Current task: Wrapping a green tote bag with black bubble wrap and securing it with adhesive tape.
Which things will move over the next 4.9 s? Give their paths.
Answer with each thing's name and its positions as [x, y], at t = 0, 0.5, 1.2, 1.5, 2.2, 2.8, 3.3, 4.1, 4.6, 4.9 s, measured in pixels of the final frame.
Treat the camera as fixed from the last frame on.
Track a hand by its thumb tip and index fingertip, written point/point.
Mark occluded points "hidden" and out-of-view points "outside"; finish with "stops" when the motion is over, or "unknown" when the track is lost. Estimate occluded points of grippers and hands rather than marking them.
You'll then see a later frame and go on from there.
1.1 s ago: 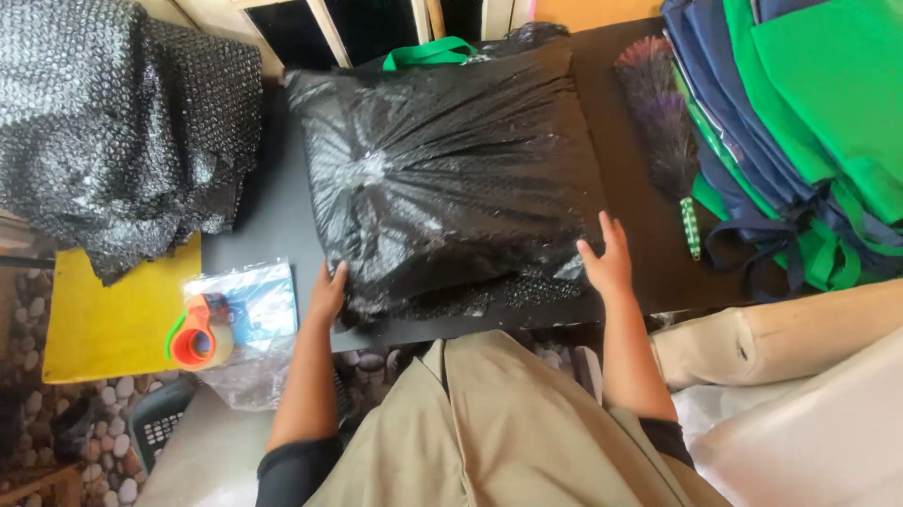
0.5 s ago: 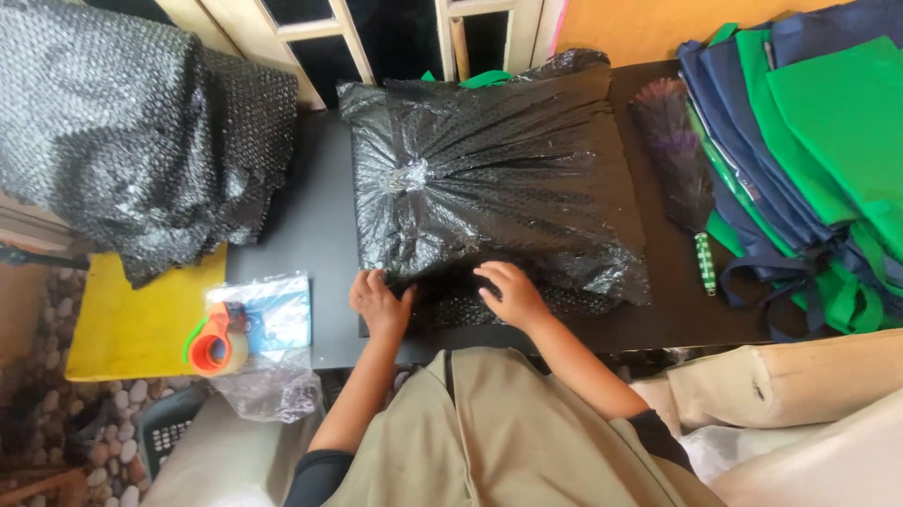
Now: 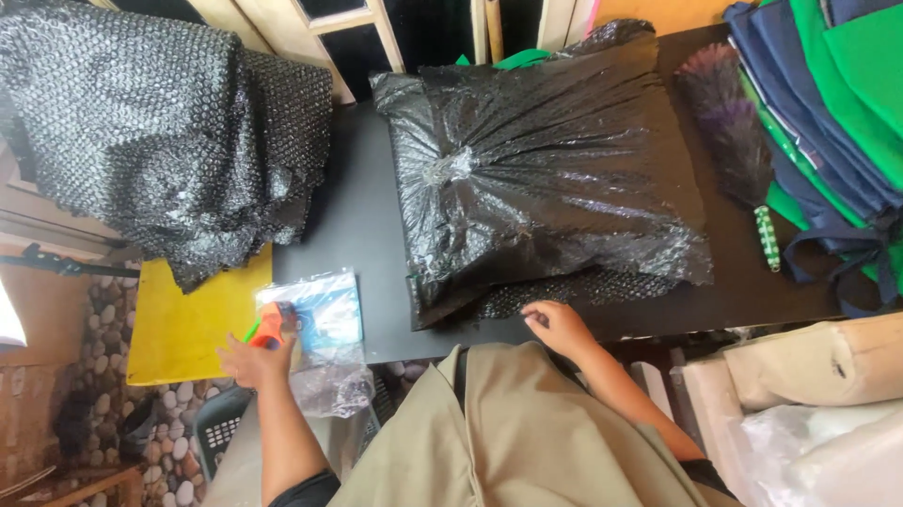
orange tape dispenser with tape roll: [268, 334] [273, 330] [401, 332] [442, 317] [479, 314] [462, 304] [468, 311] [492, 317] [506, 320] [529, 324]
strip of clear tape: hidden hidden hidden hidden hidden hidden hidden [541, 265] [541, 320] [632, 350]
left hand: [295, 334]/[233, 333] [299, 344]/[243, 336] [411, 365]/[386, 316] [459, 352]/[419, 300] [487, 337]/[457, 289] [467, 322]/[458, 322] [484, 337]/[472, 311] [488, 345]/[480, 338] [492, 351]/[473, 348] [500, 346]/[487, 343]
right hand: [530, 319]/[524, 311] [499, 306]/[495, 293] [428, 189]/[455, 154] [461, 227]/[461, 211] [494, 285]/[503, 277] [489, 282]/[497, 284] [489, 291]/[494, 289] [543, 247]/[558, 248] [542, 311]/[552, 316] [639, 345]/[641, 338]

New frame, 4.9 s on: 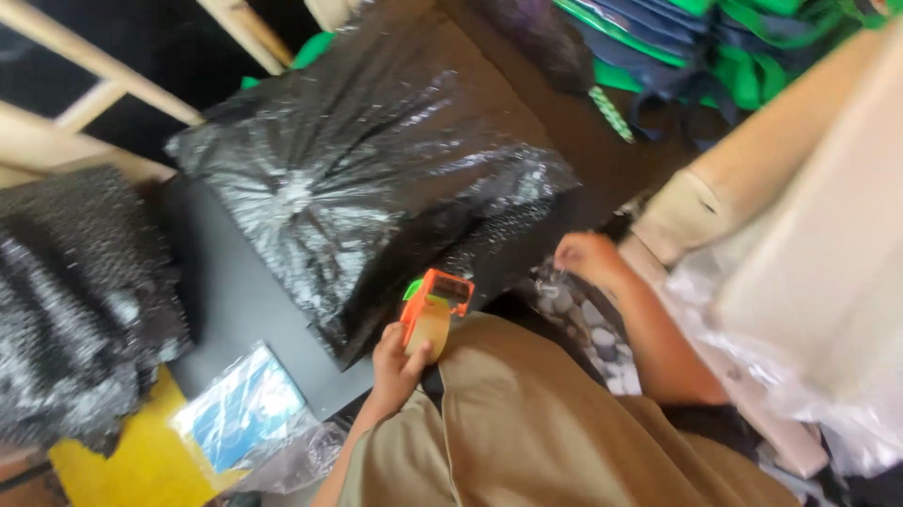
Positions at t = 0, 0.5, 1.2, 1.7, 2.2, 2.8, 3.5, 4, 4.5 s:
orange tape dispenser with tape roll: [433, 311] [453, 301] [460, 298] [446, 285] [408, 312] [386, 352] [455, 327] [483, 321] [475, 322]
strip of clear tape: [549, 273] [590, 238] [596, 230] [590, 223] stops
left hand: [425, 341]/[414, 344] [450, 327]/[438, 334] [459, 322]/[454, 332] [454, 320]/[434, 312] [420, 347]/[401, 348] [397, 380]/[376, 379] [463, 362]/[442, 355] [483, 353]/[466, 341] [477, 353]/[447, 362]
right hand: [552, 265]/[552, 258] [581, 231]/[580, 225] [584, 223]/[600, 204] [483, 257]/[483, 227] [424, 294]/[429, 293] [400, 352]/[414, 341] [500, 296]/[518, 293] [530, 250]/[551, 249] [499, 286]/[519, 289]

